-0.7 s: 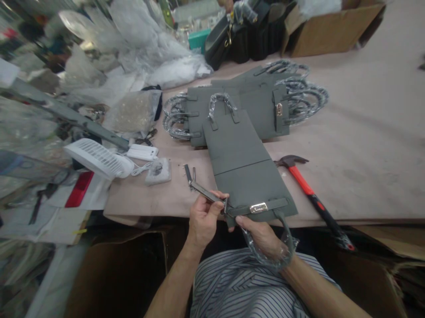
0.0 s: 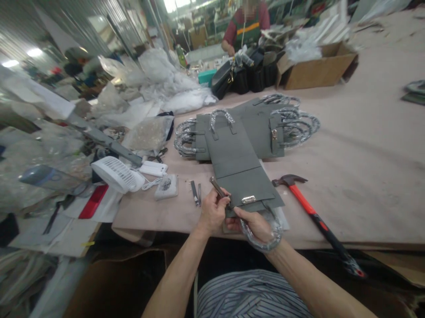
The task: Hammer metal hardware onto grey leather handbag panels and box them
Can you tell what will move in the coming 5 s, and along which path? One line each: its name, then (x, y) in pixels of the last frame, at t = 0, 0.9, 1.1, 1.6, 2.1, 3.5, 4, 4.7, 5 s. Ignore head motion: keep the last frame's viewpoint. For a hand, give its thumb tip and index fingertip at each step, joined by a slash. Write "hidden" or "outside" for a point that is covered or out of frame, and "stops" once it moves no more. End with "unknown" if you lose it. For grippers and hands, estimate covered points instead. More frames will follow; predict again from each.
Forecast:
claw hammer with red and black handle: (311, 214) (311, 214) (311, 214) (311, 214) (315, 216) (295, 228) (313, 218) (319, 208) (319, 208)
two-pronged metal punch: (219, 189) (221, 203) (221, 204) (225, 204) (231, 207) (232, 207) (232, 205) (232, 208) (218, 203)
left hand: (226, 195)/(226, 192) (230, 207)/(231, 204) (231, 208)/(231, 205) (233, 209)/(234, 204) (235, 209)/(237, 205) (235, 211)/(238, 207) (235, 210)/(238, 205) (237, 212)/(239, 208) (229, 207)/(231, 206)

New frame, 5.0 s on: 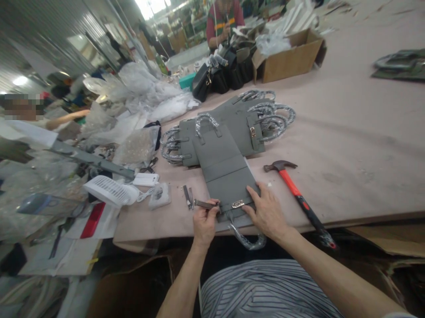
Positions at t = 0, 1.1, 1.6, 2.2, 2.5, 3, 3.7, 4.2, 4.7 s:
grey leather handbag panel with wrapped handles: (224, 170) (230, 181) (231, 175) (227, 171) (226, 171) (224, 173) (223, 178) stops
two-pronged metal punch: (205, 205) (219, 199) (227, 191) (226, 189) (225, 189) (224, 192) (227, 194) (232, 194) (239, 196)
left hand: (215, 206)/(217, 205) (230, 200)/(228, 198) (235, 194)/(234, 193) (235, 194)/(235, 193) (234, 195)/(234, 193) (233, 197)/(233, 196) (239, 198)/(240, 197) (241, 200)/(243, 196) (246, 200)/(247, 197)
right hand: (247, 203)/(249, 187) (254, 217)/(252, 221) (254, 216)/(254, 224) (250, 209)/(251, 217) (249, 208)/(249, 216) (248, 210)/(250, 217) (252, 220)/(254, 224) (252, 218)/(255, 222) (253, 222)/(253, 221)

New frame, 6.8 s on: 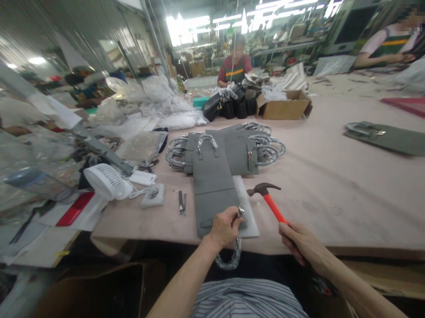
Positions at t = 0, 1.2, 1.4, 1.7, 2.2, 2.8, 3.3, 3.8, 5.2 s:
claw hammer with red and black handle: (285, 226) (280, 216) stops
two-pronged metal punch: (240, 213) (169, 205) (166, 212) stops
left hand: (239, 218)/(240, 218) (169, 214)/(166, 215) (198, 217)/(198, 214) (209, 226)/(211, 226) (198, 233)/(207, 235) (199, 233)/(209, 223) (211, 224)/(215, 213) (214, 226)/(219, 219) (181, 205)/(179, 205)
right hand: (279, 222)/(283, 235) (236, 219)/(233, 219) (238, 220)/(231, 221) (238, 221)/(230, 221) (240, 225)/(236, 228) (233, 226)/(229, 219) (235, 216)/(234, 210) (238, 217)/(237, 211) (240, 219)/(238, 213)

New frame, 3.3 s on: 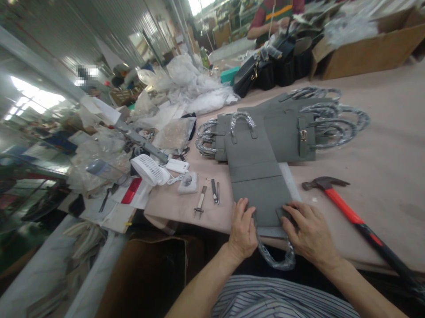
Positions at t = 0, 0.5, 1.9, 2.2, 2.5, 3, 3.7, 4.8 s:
dark flat metal chisel: (214, 190) (214, 190) (212, 188) (212, 197) (226, 204) (248, 211) (248, 213) (255, 213)
left hand: (251, 221)/(256, 209) (256, 224)/(261, 216) (216, 195)/(214, 194) (220, 196)/(214, 198) (234, 207)/(228, 202) (256, 214)/(253, 210) (257, 216)/(258, 211) (264, 214)/(266, 212)
right hand: (283, 216)/(282, 208) (288, 218)/(285, 209) (290, 220)/(287, 212) (291, 220)/(287, 212) stops

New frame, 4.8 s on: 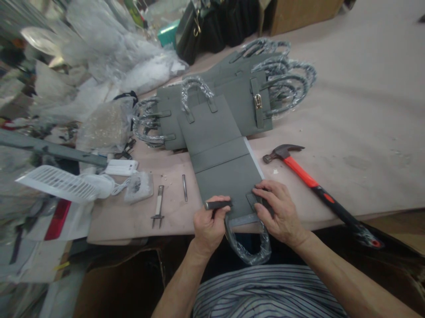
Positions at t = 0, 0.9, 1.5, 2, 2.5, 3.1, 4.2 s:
claw hammer with red and black handle: (315, 186) (315, 186) (318, 187) (373, 194) (329, 185) (307, 181) (315, 189)
dark flat metal chisel: (218, 205) (222, 205) (229, 204) (229, 201) (230, 202) (229, 206) (220, 206)
right hand: (258, 203)/(252, 192) (259, 204)/(253, 193) (309, 190)/(312, 184) (340, 209)/(330, 212) unknown

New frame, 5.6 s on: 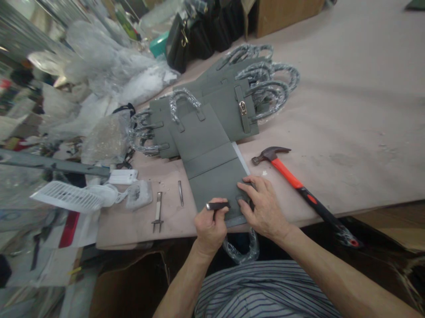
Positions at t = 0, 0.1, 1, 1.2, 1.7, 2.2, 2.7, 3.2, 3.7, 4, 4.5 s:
grey leather handbag panel with wrapped handles: (212, 165) (212, 165) (212, 165) (212, 165) (212, 165) (212, 165) (209, 162) (216, 166) (238, 199) (229, 184) (210, 169)
claw hammer with red and black handle: (301, 188) (301, 188) (300, 199) (340, 200) (299, 239) (297, 189) stops
dark flat metal chisel: (218, 206) (218, 206) (222, 209) (222, 206) (223, 210) (221, 209) (189, 197) (168, 201) (157, 217) stops
left hand: (223, 206)/(226, 202) (223, 206)/(227, 203) (227, 208)/(230, 204) (227, 207)/(230, 203) (227, 207)/(230, 204) (227, 209)/(229, 202) (200, 194)/(201, 190) (170, 208)/(168, 202) (211, 234)/(217, 249) (213, 220)/(215, 221) (180, 213)/(182, 205)
right hand: (242, 199)/(237, 186) (242, 200)/(237, 186) (286, 197)/(291, 200) (298, 206)/(305, 216) (295, 245)/(318, 251) (282, 186)/(284, 182) (239, 205)/(233, 188) (251, 207)/(261, 187) (288, 253)/(286, 231) (265, 237)/(273, 211) (237, 208)/(245, 191)

